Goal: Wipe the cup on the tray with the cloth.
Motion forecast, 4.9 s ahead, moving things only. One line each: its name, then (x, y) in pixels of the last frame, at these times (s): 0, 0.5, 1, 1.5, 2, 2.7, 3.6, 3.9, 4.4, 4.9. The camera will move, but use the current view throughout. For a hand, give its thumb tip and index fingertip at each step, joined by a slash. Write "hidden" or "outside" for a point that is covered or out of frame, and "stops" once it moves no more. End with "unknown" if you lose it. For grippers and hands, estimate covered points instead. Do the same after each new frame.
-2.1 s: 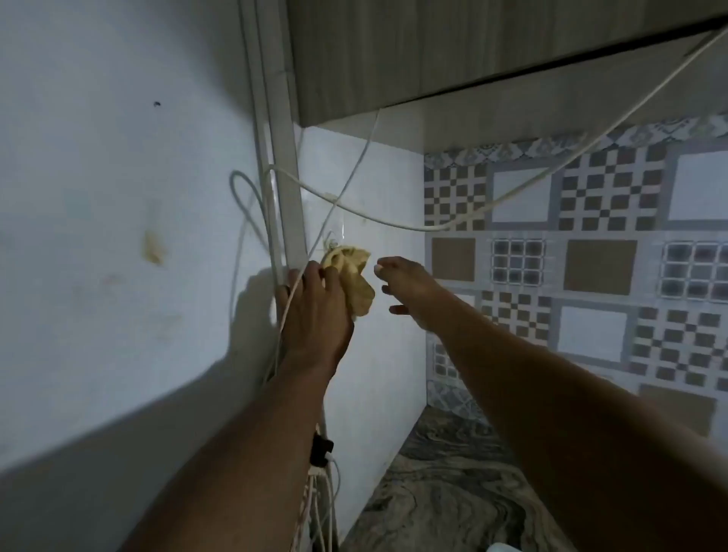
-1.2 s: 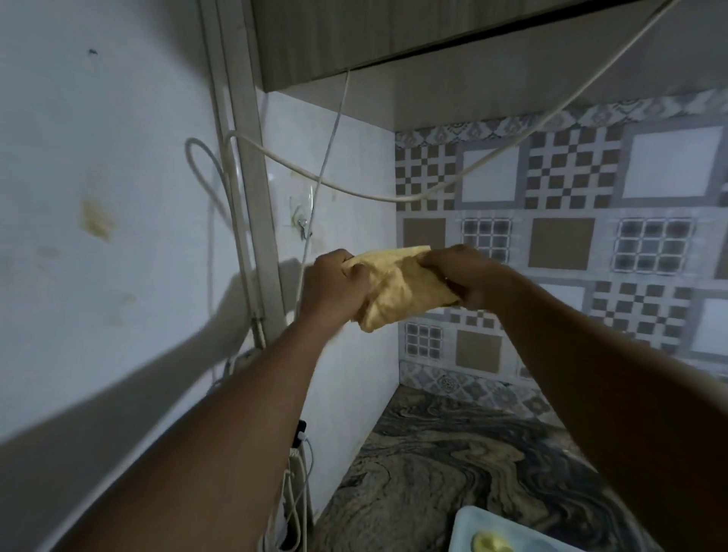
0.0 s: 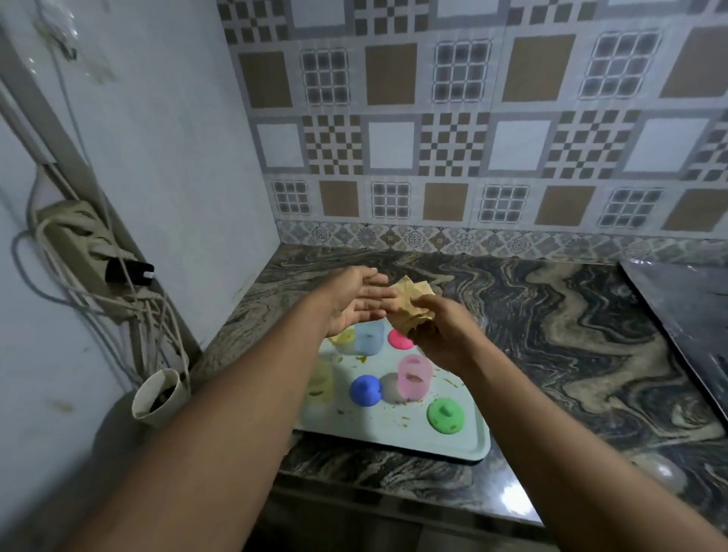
yellow cloth: (409, 303) (390, 350) (359, 347) (358, 364) (366, 343) (382, 342) (374, 325) (388, 318) (382, 316) (367, 324)
translucent yellow cup: (320, 381) (318, 377) (338, 365) (327, 349) (343, 333) (362, 335) (361, 314) (348, 310) (354, 307) (351, 317)
left hand: (376, 274)/(389, 286) (324, 399)/(314, 378) (331, 344)/(330, 351) (321, 325)/(324, 330) (337, 310)/(339, 316) (362, 311)/(363, 314) (362, 295)/(364, 298) (349, 294)/(348, 296) (354, 289)/(356, 295) (349, 299)/(356, 302)
right hand: (410, 305)/(404, 304) (402, 349)/(395, 346) (355, 345)/(345, 338) (352, 340)/(339, 340) (367, 331)/(350, 325) (378, 321)/(362, 322) (376, 303)/(361, 305) (392, 281)/(385, 319) (382, 289)/(372, 302) (369, 306)/(358, 308)

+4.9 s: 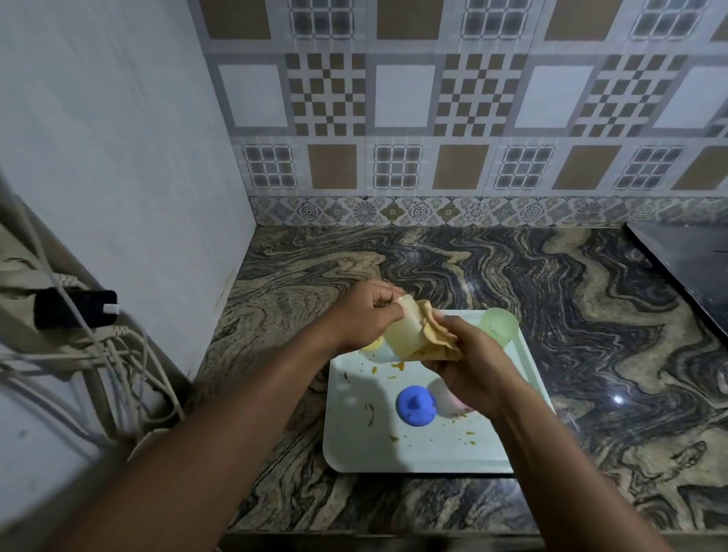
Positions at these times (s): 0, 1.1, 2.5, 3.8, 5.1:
yellow cloth: (435, 337) (442, 356) (443, 320) (431, 286) (434, 268)
translucent yellow cup: (405, 327) (430, 329) (426, 322) (438, 297) (363, 249)
left hand: (403, 305)/(409, 308) (431, 312)/(434, 316) (432, 342)/(433, 292) (430, 319)/(417, 278) (368, 274)/(351, 239)
right hand: (434, 314)/(418, 317) (446, 299)/(421, 313) (449, 307)/(429, 318) (442, 270)/(423, 285) (451, 240)/(425, 251)

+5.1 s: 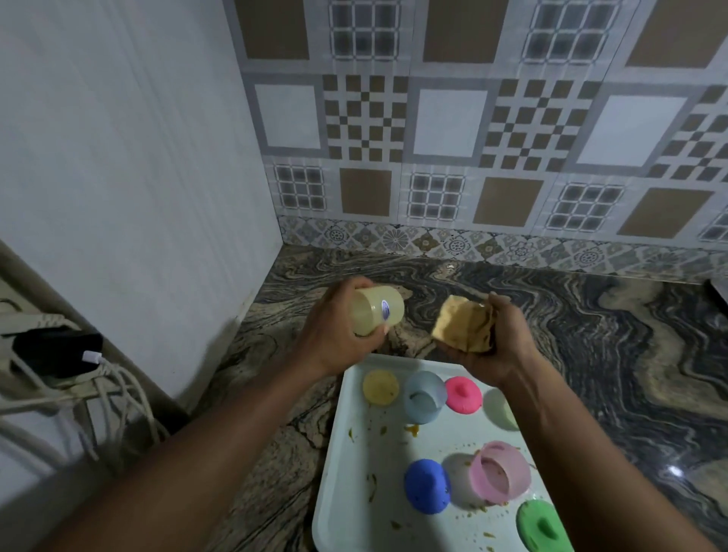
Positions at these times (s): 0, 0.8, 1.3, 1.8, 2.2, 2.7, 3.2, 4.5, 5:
yellow cloth: (463, 324) (468, 317) (476, 334) (447, 348) (416, 345) (430, 342) (424, 365) (437, 352) (436, 342)
translucent yellow cup: (377, 310) (382, 293) (382, 310) (374, 301) stops
yellow lid with knob: (380, 387) (380, 387) (380, 387) (387, 385) (391, 335) (403, 324) (406, 352) (423, 331) (428, 318)
left hand: (385, 327)/(370, 284) (384, 326)/(374, 288) (385, 346)/(394, 322) (380, 374)/(386, 371) (390, 329)/(392, 323) (401, 325)/(391, 321) (401, 305)/(402, 312) (425, 282)/(405, 319) (400, 268)/(412, 302)
right hand: (487, 294)/(455, 303) (470, 316)/(466, 308) (483, 340)/(472, 327) (449, 344)/(443, 336) (430, 359)/(401, 327) (454, 308)/(412, 317) (414, 331)/(418, 333) (440, 328)/(436, 330) (443, 314)/(433, 317)

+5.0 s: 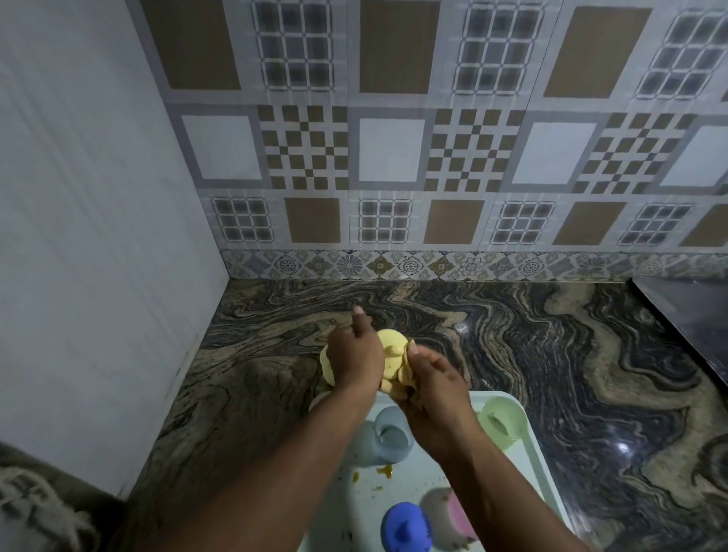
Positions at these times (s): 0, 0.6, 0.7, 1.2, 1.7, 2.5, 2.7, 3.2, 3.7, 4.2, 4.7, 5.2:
yellow cloth: (402, 378) (417, 378) (409, 360) (400, 360) (388, 372) (383, 370) (384, 374) (420, 359) (414, 369) (459, 385) (405, 392) (437, 421)
yellow lid with knob: (390, 353) (394, 362) (392, 348) (384, 342) (380, 351) (369, 355) (363, 361) (336, 347) (340, 354) stops
translucent blue cup: (392, 434) (392, 434) (392, 434) (392, 434) (392, 434) (392, 434) (392, 434) (392, 434) (392, 434) (401, 434) (382, 403) (412, 413)
left hand: (357, 303)/(373, 338) (383, 302)/(397, 334) (371, 295)/(379, 323) (350, 303)/(368, 330) (353, 309)/(369, 337) (345, 315)/(349, 327) (372, 358)/(376, 343) (339, 341)/(337, 339) (346, 347)/(338, 348) (418, 459)/(403, 431) (398, 388)/(404, 391) (419, 384)/(422, 387)
right hand: (405, 347)/(396, 350) (408, 341)/(406, 349) (404, 329)/(404, 335) (397, 335)/(397, 345) (394, 341)/(396, 348) (387, 340)/(382, 350) (379, 344)/(372, 352) (428, 342)/(407, 340) (420, 348)/(402, 352) (462, 377)/(454, 376) (408, 397)/(398, 370) (430, 383)/(403, 392)

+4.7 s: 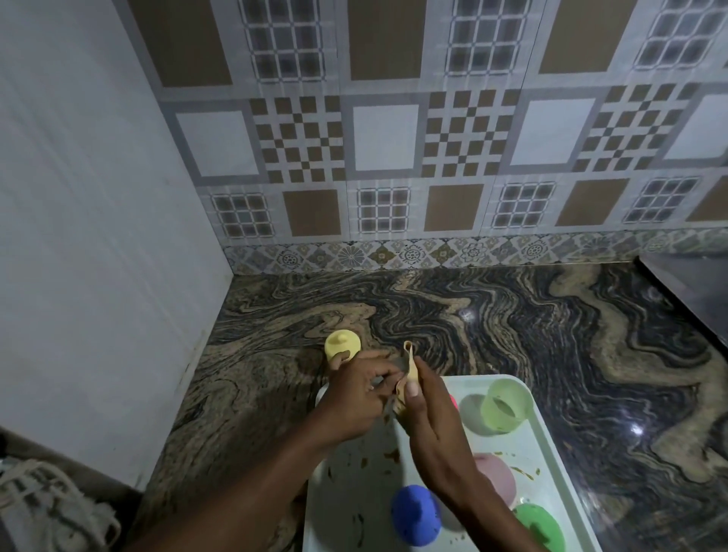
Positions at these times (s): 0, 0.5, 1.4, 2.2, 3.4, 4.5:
yellow cloth: (407, 376) (441, 404) (439, 413) (447, 343) stops
translucent blue cup: (387, 389) (416, 397) (420, 388) (433, 368) (434, 373) (428, 375)
left hand: (401, 373)/(408, 376) (421, 367)/(425, 371) (418, 358)/(427, 362) (437, 392)/(419, 373) (431, 396)/(432, 340) (430, 394)/(426, 341)
right hand: (411, 380)/(400, 355) (433, 368)/(407, 377) (433, 372)/(404, 388) (458, 345)/(437, 355) (453, 344)/(438, 356) (455, 348)/(440, 360)

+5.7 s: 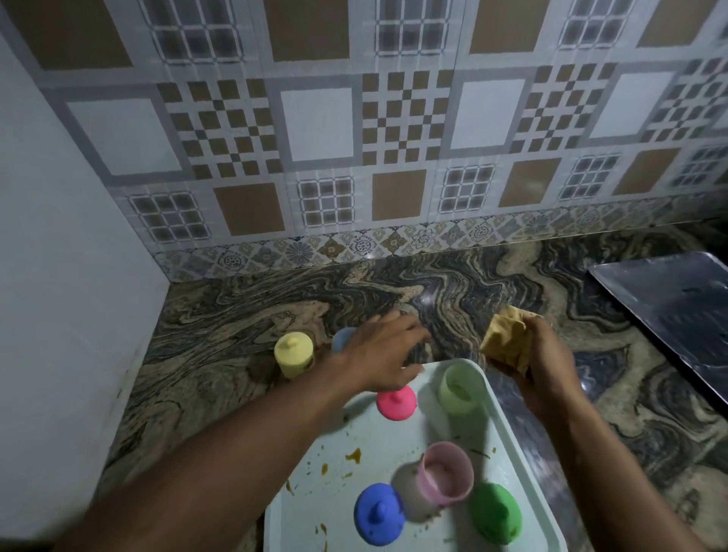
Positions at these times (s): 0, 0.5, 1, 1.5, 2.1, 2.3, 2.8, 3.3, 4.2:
yellow cloth: (507, 338) (498, 370) (474, 361) (471, 395) (457, 396) (452, 399) (455, 398) (463, 343) (457, 330)
translucent green cup: (461, 388) (451, 386) (449, 362) (451, 377) (442, 370) (436, 373) (442, 368) (448, 366) (448, 360)
left hand: (425, 368)/(430, 336) (450, 391)/(444, 388) (450, 359)/(446, 362) (444, 355)/(451, 351) (433, 346)/(437, 352) (445, 351)/(448, 358) (440, 351)/(448, 358) (451, 383)/(448, 327) (441, 384)/(439, 329)
right hand: (524, 317)/(503, 316) (512, 350)/(491, 346) (487, 344)/(463, 339) (462, 359)/(429, 367) (452, 353)/(426, 356) (447, 349)/(421, 357) (446, 355)/(416, 367) (466, 346)/(448, 349) (471, 335)/(452, 341)

